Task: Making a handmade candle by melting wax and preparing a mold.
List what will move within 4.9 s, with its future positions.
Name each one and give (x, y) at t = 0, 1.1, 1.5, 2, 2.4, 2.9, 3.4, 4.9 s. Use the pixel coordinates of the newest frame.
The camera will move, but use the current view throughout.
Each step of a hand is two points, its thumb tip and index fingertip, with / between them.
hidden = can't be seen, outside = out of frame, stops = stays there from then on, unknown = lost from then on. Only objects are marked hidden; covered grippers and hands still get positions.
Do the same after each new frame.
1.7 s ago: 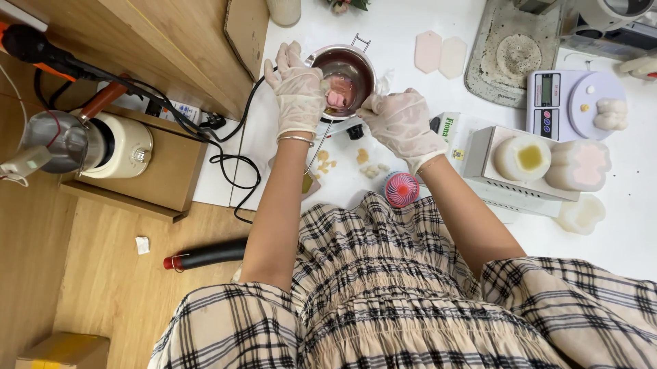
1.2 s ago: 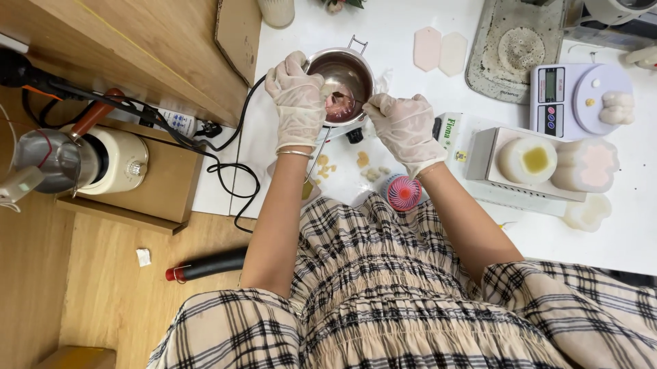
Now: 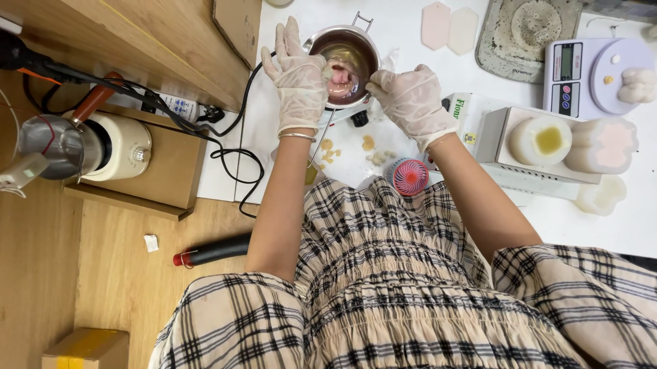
thin metal stirring spoon: (357, 78) (364, 71) (357, 85) (355, 93) (365, 69) (362, 80) (355, 91) (367, 64)
right hand: (370, 83)/(376, 82) (375, 81)/(385, 81) (371, 87)/(377, 86) (370, 90)/(374, 90) (378, 74)/(385, 79) (373, 86)/(379, 84) (371, 91)/(378, 88) (379, 75)/(389, 78)

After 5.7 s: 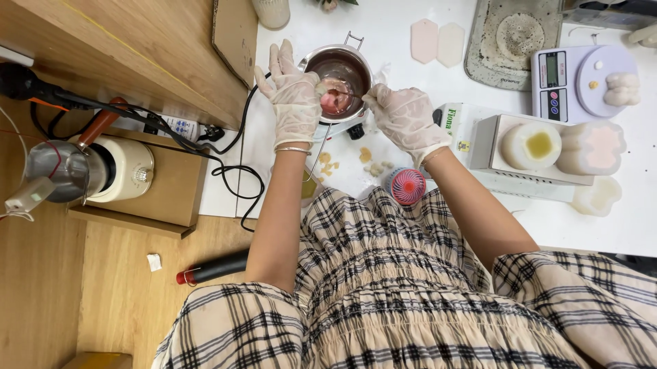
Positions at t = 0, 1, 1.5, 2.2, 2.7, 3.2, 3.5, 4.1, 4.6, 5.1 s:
thin metal stirring spoon: (351, 96) (358, 86) (341, 111) (359, 79) (347, 112) (358, 85) (346, 113) (349, 116) (360, 77) (342, 109)
left hand: (324, 90)/(319, 93) (322, 90)/(317, 90) (321, 91)/(316, 91) (324, 93)/(319, 90) (322, 90)/(317, 90) (324, 93)/(320, 91) (325, 92)/(321, 92) (323, 91)/(321, 91) (323, 93)/(320, 90) (320, 85)/(317, 78)
right hand: (367, 96)/(375, 96) (370, 94)/(379, 93) (356, 118)/(360, 112) (368, 90)/(380, 92) (361, 113)/(368, 110) (369, 92)/(380, 93) (362, 117)/(365, 111) (363, 123)/(372, 116) (370, 91)/(381, 92) (360, 114)/(364, 108)

